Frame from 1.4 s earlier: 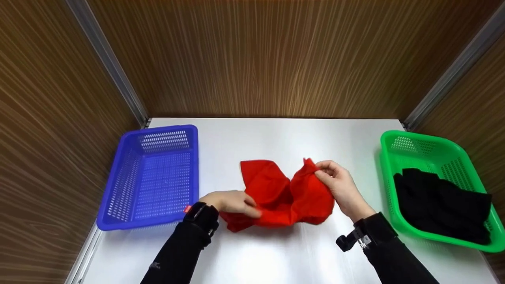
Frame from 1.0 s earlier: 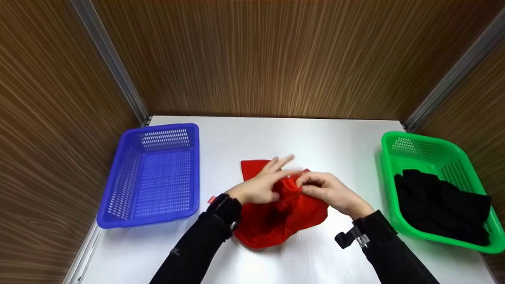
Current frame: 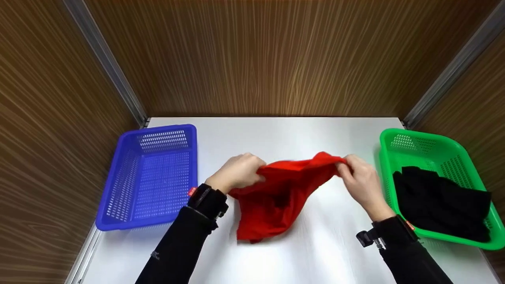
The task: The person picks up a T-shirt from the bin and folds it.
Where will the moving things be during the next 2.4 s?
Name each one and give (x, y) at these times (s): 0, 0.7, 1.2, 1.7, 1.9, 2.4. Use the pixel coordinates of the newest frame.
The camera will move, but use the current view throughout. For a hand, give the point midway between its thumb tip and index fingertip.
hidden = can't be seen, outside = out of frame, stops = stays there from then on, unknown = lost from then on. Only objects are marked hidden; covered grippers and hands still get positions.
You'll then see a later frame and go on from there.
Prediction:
red T-shirt: (278, 194) (277, 195) (282, 197) (278, 180) (270, 195) (279, 190)
left hand: (271, 173) (286, 148) (276, 176) (263, 145) (298, 173) (265, 175)
right hand: (345, 166) (323, 164) (315, 154) (324, 139) (301, 138) (307, 147)

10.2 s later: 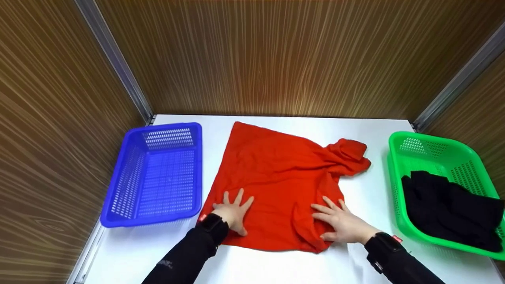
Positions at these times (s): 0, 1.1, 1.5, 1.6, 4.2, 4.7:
red T-shirt: (280, 186) (280, 182) (281, 184) (281, 188) (278, 197) (280, 197)
left hand: (254, 213) (246, 219) (246, 219) (242, 215) (241, 195) (237, 193)
right hand: (319, 224) (345, 214) (369, 223) (371, 226) unknown

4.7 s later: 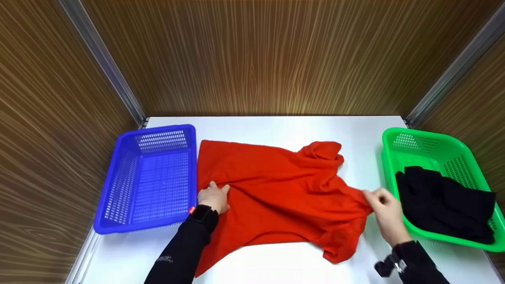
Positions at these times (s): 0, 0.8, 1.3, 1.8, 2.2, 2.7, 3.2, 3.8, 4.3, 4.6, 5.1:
red T-shirt: (276, 197) (278, 199) (277, 201) (277, 203) (278, 204) (286, 192) (287, 162) (289, 161) (292, 158) (293, 160) (294, 163)
left hand: (233, 195) (239, 186) (241, 192) (229, 173) (221, 176) (225, 139) (246, 182) (238, 199) (228, 171) (222, 163) (224, 164)
right hand: (371, 196) (356, 191) (343, 187) (328, 181) (332, 181) (353, 137) (326, 184) (350, 193) (362, 180) (367, 190) (344, 208)

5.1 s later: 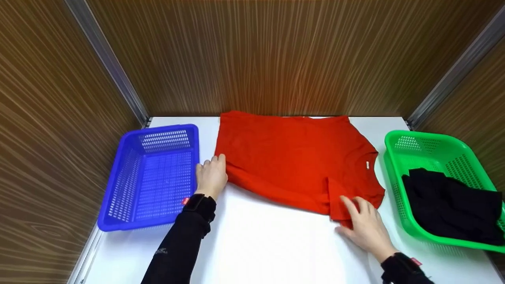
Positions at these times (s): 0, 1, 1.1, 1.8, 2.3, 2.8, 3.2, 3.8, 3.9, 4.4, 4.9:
red T-shirt: (296, 163) (296, 160) (298, 156) (295, 169) (297, 163) (297, 161) (296, 161) (295, 162) (294, 163) (292, 189) (294, 196)
left hand: (226, 164) (221, 175) (218, 176) (217, 193) (220, 168) (219, 157) (224, 146) (234, 190) (232, 193) (229, 211) (244, 197)
right hand: (346, 207) (404, 176) (418, 167) (389, 187) (398, 159) (390, 136) (377, 129) (356, 201) (364, 204) (364, 222) (344, 193)

